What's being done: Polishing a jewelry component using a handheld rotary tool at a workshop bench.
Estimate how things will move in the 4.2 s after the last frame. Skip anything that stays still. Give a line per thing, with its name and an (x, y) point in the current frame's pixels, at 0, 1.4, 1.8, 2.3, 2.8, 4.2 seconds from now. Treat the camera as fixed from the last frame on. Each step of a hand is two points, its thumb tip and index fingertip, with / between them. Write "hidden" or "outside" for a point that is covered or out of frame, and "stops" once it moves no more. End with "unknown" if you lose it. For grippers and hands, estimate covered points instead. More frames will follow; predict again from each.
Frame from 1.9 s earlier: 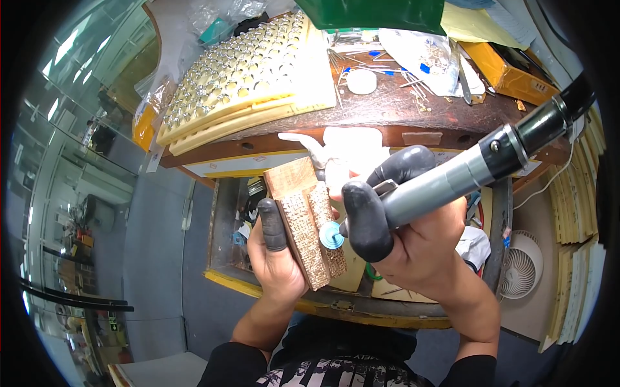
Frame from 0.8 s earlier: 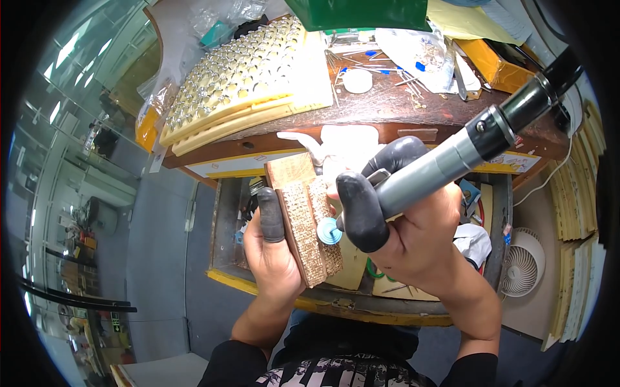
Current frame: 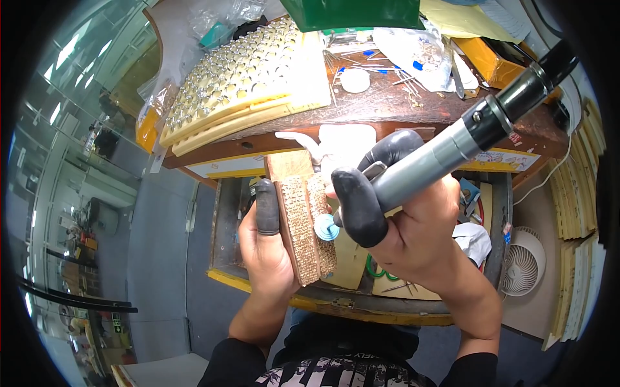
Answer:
grey rotary handpiece with blue polishing wheel: (444, 154) (434, 159) (428, 160) (432, 161) (432, 161) (436, 165)
left hand: (257, 196)/(287, 174) (252, 199)/(296, 178) (251, 202)/(295, 179) (251, 203)/(291, 177) (251, 208)/(287, 180) (255, 211)/(292, 180)
right hand: (341, 177)/(349, 190) (335, 187)/(350, 190) (334, 191)/(353, 192) stops

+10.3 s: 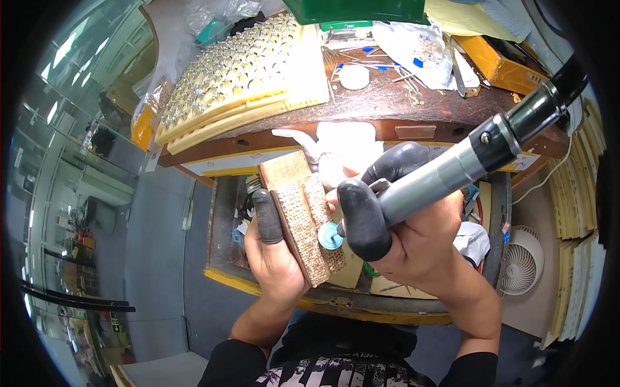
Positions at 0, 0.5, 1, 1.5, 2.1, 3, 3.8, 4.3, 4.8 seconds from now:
grey rotary handpiece with blue polishing wheel: (452, 169) (452, 170) (451, 164) (446, 165) (443, 166) (437, 168) (447, 169) (442, 169) (447, 171)
right hand: (344, 189)/(349, 200) (343, 187)/(346, 197) (346, 187)/(361, 201) (346, 184)/(362, 197) (340, 189)/(358, 197) stops

